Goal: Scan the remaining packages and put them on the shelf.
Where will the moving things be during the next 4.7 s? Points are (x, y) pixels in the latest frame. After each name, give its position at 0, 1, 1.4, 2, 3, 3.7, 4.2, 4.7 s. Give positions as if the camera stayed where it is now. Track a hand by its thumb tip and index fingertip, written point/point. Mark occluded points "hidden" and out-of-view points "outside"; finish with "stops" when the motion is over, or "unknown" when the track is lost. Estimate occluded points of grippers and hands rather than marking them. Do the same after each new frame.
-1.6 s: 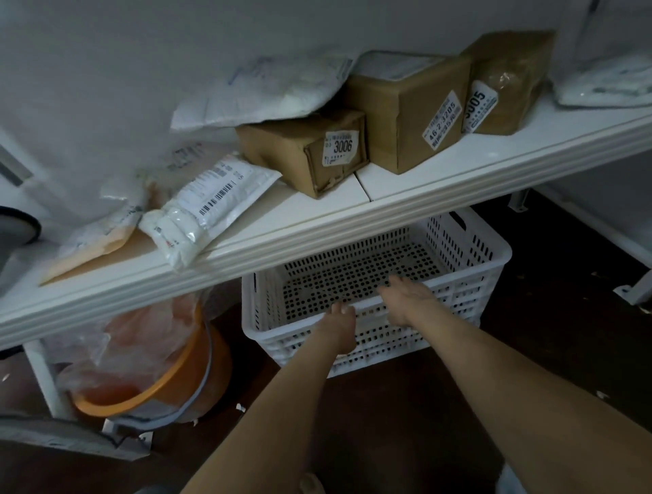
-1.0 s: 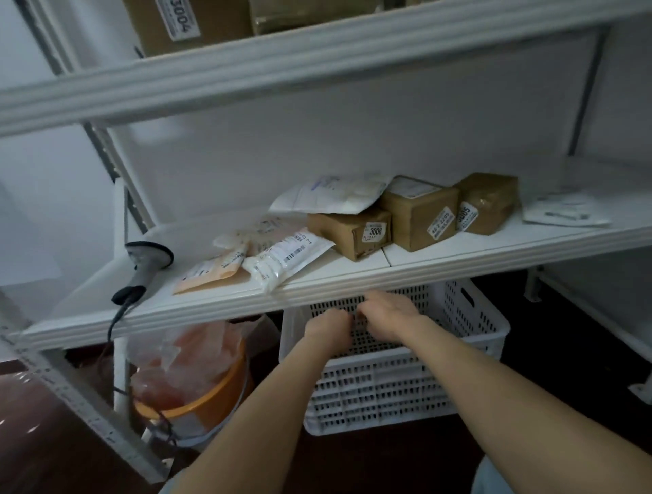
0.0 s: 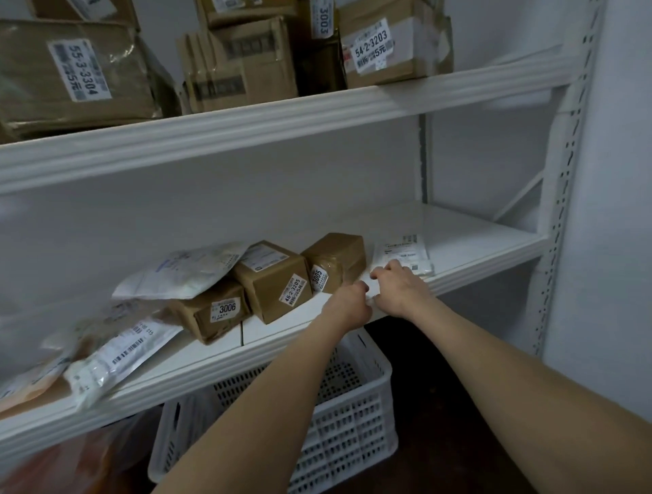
small brown box labeled 3005: (335, 261) (341, 259) (353, 226) (399, 187) (491, 17) (482, 46) stops
small flat white mailer: (403, 256) (403, 256) (403, 256) (403, 256) (403, 256) (403, 256) (403, 256) (387, 242)
left hand: (363, 306)/(363, 286) (320, 233)/(314, 240) (346, 208)/(338, 212) (389, 164)/(386, 190) outside/(468, 8) (467, 57)/(477, 52) (383, 237)/(377, 234) (373, 261)/(371, 258)
right hand: (372, 294)/(371, 271) (331, 265)/(352, 241) (364, 212)/(372, 223) (402, 151)/(409, 180) outside (486, 63)/(502, 42) (414, 234)/(425, 235) (407, 266)/(405, 258)

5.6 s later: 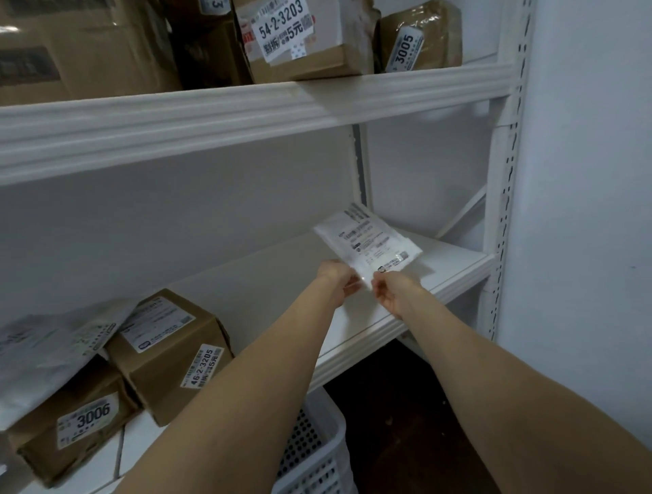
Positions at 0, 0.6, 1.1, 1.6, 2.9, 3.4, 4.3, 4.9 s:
small flat white mailer: (367, 242) (413, 261) (426, 270) stops
brown box labeled 46-2-3205: (169, 351) (169, 351) (169, 351) (171, 361) (355, 270) stops
large white padded mailer: (56, 351) (56, 351) (56, 351) (56, 351) (56, 351) (56, 351) (102, 338) (145, 282)
left hand: (354, 281)/(356, 268) (377, 284)/(378, 281) (270, 270)/(271, 260) (143, 315)/(134, 324) (364, 277)/(353, 268) (302, 277)/(300, 272) outside outside
right hand: (372, 280)/(371, 275) (416, 275)/(432, 272) (287, 276)/(308, 274) (162, 322)/(187, 332) (382, 264)/(394, 253) (348, 242)/(360, 235) (36, 377)/(77, 368) (119, 364)/(128, 344)

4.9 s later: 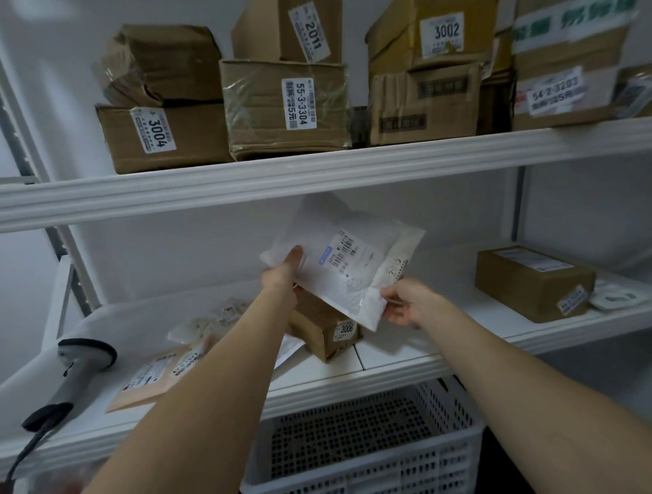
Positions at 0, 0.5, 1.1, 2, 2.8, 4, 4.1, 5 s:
large white padded mailer: (344, 258) (386, 263) (402, 266) (466, 303) (460, 304) (471, 307) stops
small brown box labeled 3006: (324, 326) (324, 326) (324, 326) (324, 326) (324, 326) (328, 320) (330, 319) (393, 311)
left hand: (301, 246)/(288, 265) (351, 245)/(326, 265) (363, 252)/(350, 265) (451, 325)/(443, 318) (433, 316)/(424, 299) unknown
right hand: (378, 298)/(375, 289) (431, 307)/(428, 289) (442, 293)/(444, 277) (479, 330)/(479, 330) (470, 301)/(483, 301) (346, 298)/(346, 308) (342, 296)/(341, 308) (421, 307)/(418, 302)

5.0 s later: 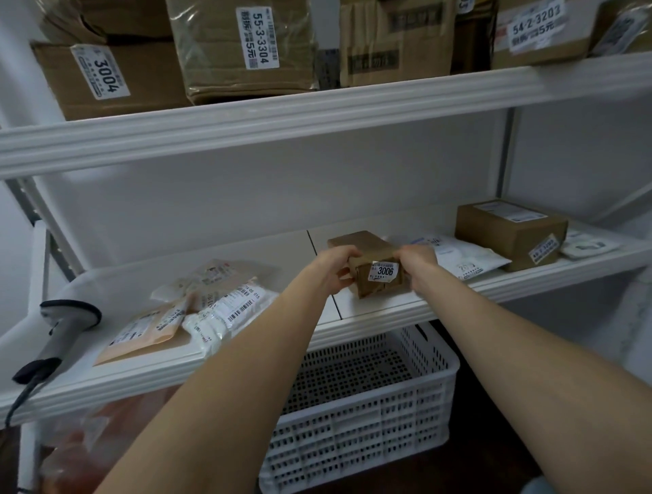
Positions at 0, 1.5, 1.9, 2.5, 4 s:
white plastic pouch with barcode and red logo: (230, 315) (232, 286) (230, 278) (249, 278) (282, 287)
left hand: (361, 258)/(359, 256) (227, 291)/(222, 280) (236, 290)/(231, 292) (238, 263)/(241, 283) (265, 295)/(268, 292)
right hand: (396, 258)/(394, 254) (246, 303)/(253, 292) (248, 285)/(253, 284) (270, 274)/(269, 280) (284, 277)/(285, 261)

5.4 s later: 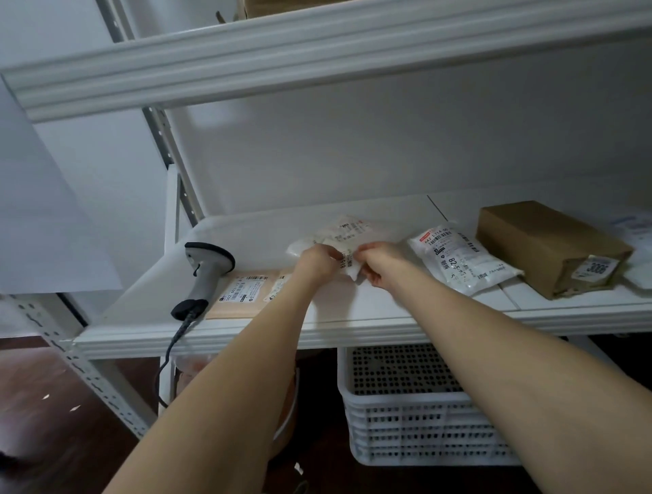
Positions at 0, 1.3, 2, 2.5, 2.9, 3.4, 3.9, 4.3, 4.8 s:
white plastic pouch with barcode and red logo: (461, 260) (461, 260) (461, 260) (437, 270) (436, 255) stops
translucent plastic mailer: (344, 240) (372, 282) (378, 279) (375, 279) (365, 270) (365, 270) (365, 270) (365, 270) hidden
left hand: (333, 260)/(340, 255) (321, 280)/(326, 279) (359, 274)/(349, 267) (391, 261)/(373, 247) (407, 229)/(410, 213) (538, 210)/(536, 197) (604, 189)/(598, 171) outside unknown
right hand: (354, 261)/(357, 252) (402, 268)/(396, 252) (406, 253)/(398, 243) (435, 241)/(426, 231) (458, 232)/(455, 197) (592, 202)/(593, 184) (639, 189)/(642, 169) outside unknown

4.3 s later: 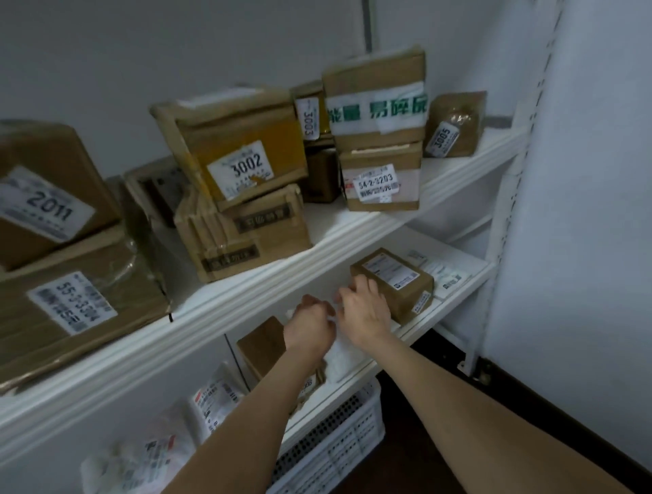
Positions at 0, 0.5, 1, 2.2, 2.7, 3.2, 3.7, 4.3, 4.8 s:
brown box with green-lettered tape, labeled 3012: (376, 100) (376, 100) (379, 106) (372, 138) (372, 91) (369, 57) (368, 56) (393, 47) outside
left hand: (328, 316)/(331, 309) (430, 170)/(420, 183) (390, 6)/outside (363, 51)/(351, 73) outside outside outside outside outside
right hand: (339, 303)/(338, 292) (439, 171)/(433, 174) outside (396, 48)/(402, 84) (456, 7)/outside outside outside outside outside

